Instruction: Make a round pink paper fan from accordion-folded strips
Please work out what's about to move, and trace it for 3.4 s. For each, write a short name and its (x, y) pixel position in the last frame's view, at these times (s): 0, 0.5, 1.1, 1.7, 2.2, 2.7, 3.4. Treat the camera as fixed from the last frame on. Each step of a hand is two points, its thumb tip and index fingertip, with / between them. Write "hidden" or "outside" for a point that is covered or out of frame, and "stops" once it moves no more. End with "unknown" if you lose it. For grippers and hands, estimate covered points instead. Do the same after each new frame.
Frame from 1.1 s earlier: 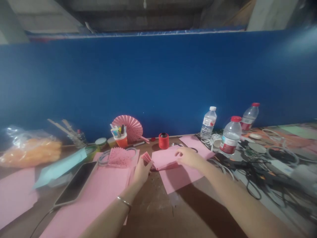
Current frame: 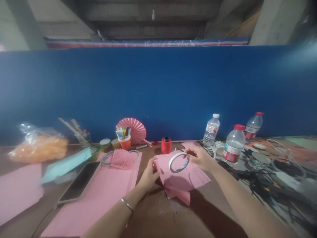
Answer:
accordion-folded pink paper strip: (160, 176) (160, 178) (166, 182) stops
thin roll of white double-sided tape: (179, 162) (168, 156) (160, 160) (163, 158) (160, 161) (163, 157) (165, 154)
left hand: (160, 174)/(159, 160) (158, 167)/(156, 158) (150, 160)/(151, 158) (146, 160)/(146, 155) (147, 160)/(148, 160) (152, 164)/(152, 160) (144, 158)/(145, 161)
right hand: (189, 157)/(185, 157) (177, 153)/(175, 154) (170, 159)/(168, 159) (172, 157)/(171, 157) (170, 161)/(168, 160) (172, 157)/(170, 157) (173, 154)/(172, 155)

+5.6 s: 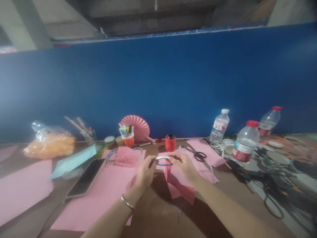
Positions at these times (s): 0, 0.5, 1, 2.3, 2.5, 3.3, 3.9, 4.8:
thin roll of white double-sided tape: (165, 161) (165, 161) (164, 164) (161, 171) (162, 171) (164, 170) (155, 154) (175, 163)
left hand: (156, 161)/(159, 159) (156, 162)/(158, 162) (155, 161)/(157, 160) (155, 162)/(158, 162) (155, 163)/(158, 162) (155, 161)/(158, 161) (150, 156)/(152, 158) (170, 176)/(171, 178)
right hand: (170, 158)/(166, 156) (173, 158)/(169, 158) (171, 162)/(167, 161) (170, 171)/(170, 172) (171, 169)/(171, 172) (170, 165)/(167, 164) (185, 146)/(184, 146) (191, 143)/(198, 132)

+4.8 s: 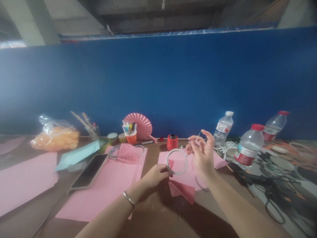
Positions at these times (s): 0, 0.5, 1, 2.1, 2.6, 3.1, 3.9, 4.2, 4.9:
accordion-folded pink paper strip: (173, 182) (175, 182) (166, 166) (167, 167) (175, 167) (184, 160) stops
thin roll of white double-sided tape: (177, 162) (204, 170) (201, 170) (194, 180) (189, 176) (187, 167) (190, 173) (190, 174) (188, 177)
left hand: (171, 175)/(172, 177) (173, 171)/(170, 164) (164, 150)/(166, 148) (170, 138)/(172, 143) (172, 136)/(177, 134) (177, 140)/(178, 134) (176, 141)/(178, 138) (176, 141)/(178, 138) (176, 142)/(179, 140)
right hand: (194, 142)/(202, 132) (200, 134)/(201, 127) (202, 135)/(198, 131) (191, 145)/(187, 146) (181, 138)/(186, 129) (183, 136)/(194, 141) (183, 136)/(195, 141) (183, 136)/(194, 141) (180, 137)/(190, 144)

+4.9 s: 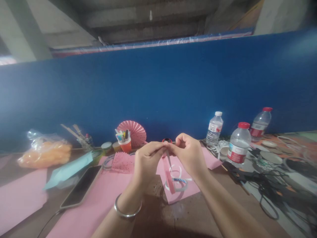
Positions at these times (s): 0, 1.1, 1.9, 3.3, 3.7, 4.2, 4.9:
accordion-folded pink paper strip: (168, 169) (156, 155) (161, 175) (160, 179) (161, 179) (162, 177) (163, 182)
thin roll of white double-sided tape: (177, 183) (180, 184) (196, 166) (186, 182) (190, 183) (194, 179) (194, 180)
left hand: (165, 148)/(168, 146) (143, 138)/(143, 135) (147, 174)/(146, 172) (147, 184)/(144, 182) (147, 184)/(144, 183) (147, 184)/(145, 183) (149, 186)/(146, 187)
right hand: (167, 143)/(178, 149) (182, 177)/(184, 183) (185, 163)/(186, 164) (173, 174)/(178, 172) (176, 172)/(181, 176) (181, 169)/(184, 176) (180, 175)/(182, 181)

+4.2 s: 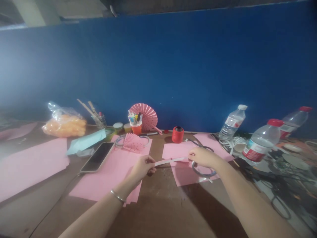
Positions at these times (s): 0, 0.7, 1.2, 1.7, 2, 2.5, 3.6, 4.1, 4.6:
accordion-folded pink paper strip: (171, 161) (172, 165) (172, 166) (171, 166) (171, 167) (170, 167) (171, 167) (173, 167) (175, 166)
left hand: (156, 164)/(154, 163) (158, 166)/(155, 166) (158, 167)/(156, 168) (158, 168)/(157, 168) (158, 167)/(157, 169) (155, 169)/(156, 170) (161, 180)/(167, 169) (166, 181)/(171, 169) (171, 181)/(172, 176)
right hand: (191, 156)/(194, 163) (190, 161)/(192, 167) (188, 158)/(192, 162) (187, 161)/(189, 165) (188, 161)/(190, 165) (185, 162)/(190, 165) (185, 161)/(189, 165) stops

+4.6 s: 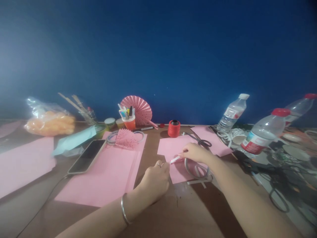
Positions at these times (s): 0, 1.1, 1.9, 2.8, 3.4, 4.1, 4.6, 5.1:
accordion-folded pink paper strip: (170, 163) (169, 163) (168, 162) (173, 161) (175, 159) (156, 161) (162, 153) (176, 145)
thin roll of white double-sided tape: (197, 167) (197, 167) (201, 168) (206, 166) (203, 165) (195, 154) (192, 149) (191, 148)
left hand: (166, 179)/(168, 173) (173, 176)/(176, 164) (177, 176)/(179, 160) (176, 176)/(179, 160) (175, 171)/(177, 162) (181, 150)/(183, 147) (179, 135)/(176, 147) (181, 145)/(179, 147)
right hand: (180, 155)/(189, 159) (183, 157)/(189, 162) (182, 158)/(189, 157) (190, 155)/(195, 158) (191, 153)/(196, 157) (185, 145)/(184, 145) (186, 145)/(185, 143) (187, 147)/(185, 141)

